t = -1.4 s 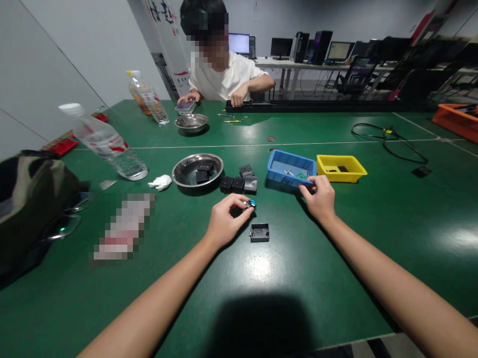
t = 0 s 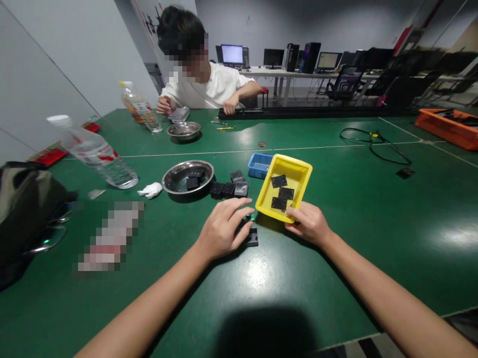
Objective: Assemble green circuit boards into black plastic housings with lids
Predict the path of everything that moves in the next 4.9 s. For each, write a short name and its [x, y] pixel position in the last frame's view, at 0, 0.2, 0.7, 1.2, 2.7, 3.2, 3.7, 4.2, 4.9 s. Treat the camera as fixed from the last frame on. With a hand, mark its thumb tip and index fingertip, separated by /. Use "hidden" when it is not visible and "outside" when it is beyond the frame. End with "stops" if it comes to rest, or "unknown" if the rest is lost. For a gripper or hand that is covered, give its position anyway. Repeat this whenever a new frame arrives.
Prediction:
yellow plastic tray: [284, 188] [284, 189] [286, 187] [328, 171] [340, 175] stops
black plastic housing: [252, 238] hidden hidden hidden [241, 230] [235, 220] [244, 221] [249, 218] [251, 219]
left hand: [248, 220]/[253, 211] [268, 211]/[270, 210] [285, 201]/[280, 202] [284, 212]/[283, 210] [246, 241]/[243, 229] [245, 233]/[240, 216] [246, 236]/[243, 222] [245, 231]/[243, 217] [249, 234]/[245, 223]
right hand: [284, 222]/[285, 218] [283, 226]/[283, 220] [284, 222]/[283, 220] [313, 190]/[316, 189] [255, 219]/[252, 210] [255, 218]/[252, 199] [251, 231]/[250, 221] [253, 230]/[251, 220] [247, 237]/[254, 220]

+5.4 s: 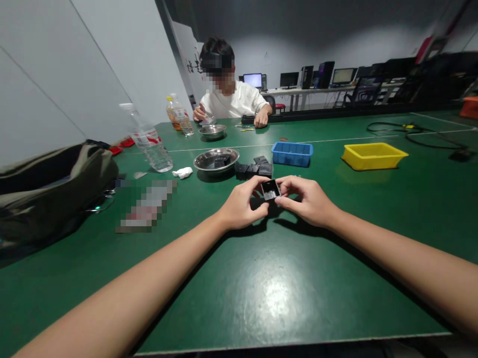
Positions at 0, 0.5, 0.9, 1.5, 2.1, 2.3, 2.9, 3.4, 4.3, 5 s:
black plastic housing: [270, 190] [271, 192] [271, 191] [275, 199] [275, 201] [275, 201] [276, 201] [275, 200] [274, 191] [272, 191]
left hand: [268, 205]/[272, 185] [268, 205]/[272, 183] [270, 203]/[273, 180] [276, 212]/[270, 199] [274, 213]/[267, 201] [274, 213]/[268, 201] [274, 213]/[269, 200] [274, 211]/[269, 199] [271, 203]/[268, 190] [272, 201]/[271, 188]
right hand: [275, 202]/[283, 198] [276, 204]/[274, 185] [277, 207]/[273, 184] [281, 202]/[275, 194] [279, 210]/[276, 198] [278, 210]/[276, 198] [278, 211]/[276, 197] [278, 212]/[275, 196] [282, 202]/[276, 189] [282, 200]/[276, 190]

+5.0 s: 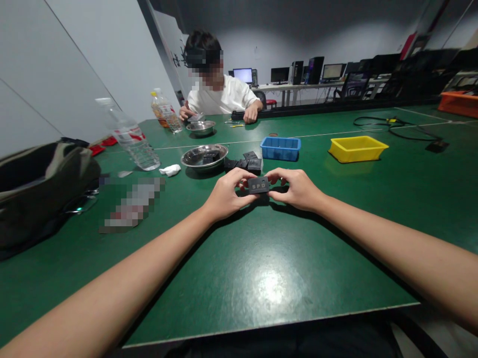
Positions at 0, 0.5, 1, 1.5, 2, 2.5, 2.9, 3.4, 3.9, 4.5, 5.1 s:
green circuit board: [283, 173] [283, 173] [283, 173] [283, 173] [283, 173] [283, 173] [283, 173] [287, 172] [268, 188] [264, 189] [264, 187]
black plastic housing: [258, 185] [260, 187] [260, 187] [260, 187] [260, 187] [260, 191] [255, 187] [249, 189] stops
left hand: [259, 195]/[258, 183] [256, 195]/[257, 185] [256, 196]/[257, 185] [256, 196]/[257, 186] [257, 196]/[257, 186] [258, 201]/[256, 192] [252, 197]/[246, 191] [248, 193]/[245, 171] [261, 197]/[262, 175] [260, 196]/[259, 186] [259, 195]/[257, 184]
right hand: [269, 194]/[263, 184] [270, 195]/[264, 185] [270, 195]/[264, 186] [270, 196]/[264, 186] [270, 196]/[264, 186] [269, 199]/[265, 192] [291, 169]/[291, 170] [288, 179]/[284, 169] [276, 188]/[263, 181] [271, 191]/[265, 179] [269, 194]/[267, 184]

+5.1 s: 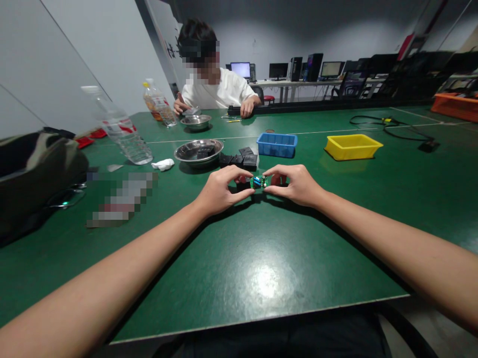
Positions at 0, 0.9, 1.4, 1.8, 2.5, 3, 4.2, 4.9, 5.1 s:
green circuit board: [258, 182] [259, 183] [258, 177] [259, 182] [260, 178] [259, 180] [271, 177] stops
left hand: [254, 190]/[253, 180] [254, 190]/[253, 180] [255, 186]/[252, 186] [255, 182]/[251, 197] [255, 185]/[249, 195] [255, 187]/[248, 195] [248, 189]/[247, 173] [246, 188]/[245, 174] [247, 189]/[242, 176]
right hand: [265, 190]/[263, 180] [264, 191]/[262, 181] [263, 184]/[262, 185] [264, 180]/[273, 195] [264, 185]/[272, 191] [264, 189]/[273, 191] [272, 183]/[268, 173] [285, 192]/[277, 177] [287, 188]/[277, 174]

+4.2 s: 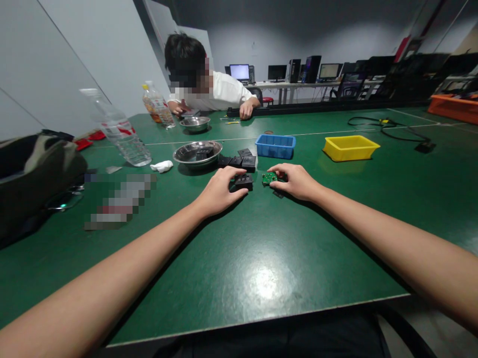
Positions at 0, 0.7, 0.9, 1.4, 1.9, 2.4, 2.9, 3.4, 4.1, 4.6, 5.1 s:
flat black plastic lid: hidden [284, 185] [286, 183] [290, 171] [287, 168] [287, 160] [286, 160] [286, 157] hidden hidden hidden
right hand: [270, 184]/[266, 174] [283, 194]/[275, 178] [285, 189]/[276, 175] [287, 169]/[289, 164] [287, 164]/[292, 165] [286, 159]/[293, 160] [287, 162]/[293, 159] [288, 164]/[292, 157] [288, 167]/[284, 168] [273, 185]/[267, 179] [276, 181]/[272, 168]

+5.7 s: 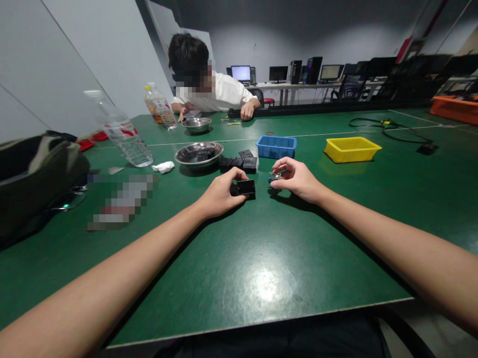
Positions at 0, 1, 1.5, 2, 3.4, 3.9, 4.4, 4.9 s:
green circuit board: [275, 178] [272, 179] [272, 179] [272, 179] [258, 190] [254, 193] stops
left hand: [247, 196]/[247, 183] [247, 196]/[248, 183] [248, 195]/[248, 182] [249, 195]/[248, 182] [258, 203]/[257, 189] stops
right hand: [271, 187]/[274, 171] [270, 189]/[271, 175] [270, 189]/[271, 175] [270, 188]/[271, 176] [257, 200]/[252, 185] [259, 199]/[254, 189] [262, 195]/[261, 196] [263, 195]/[259, 196]

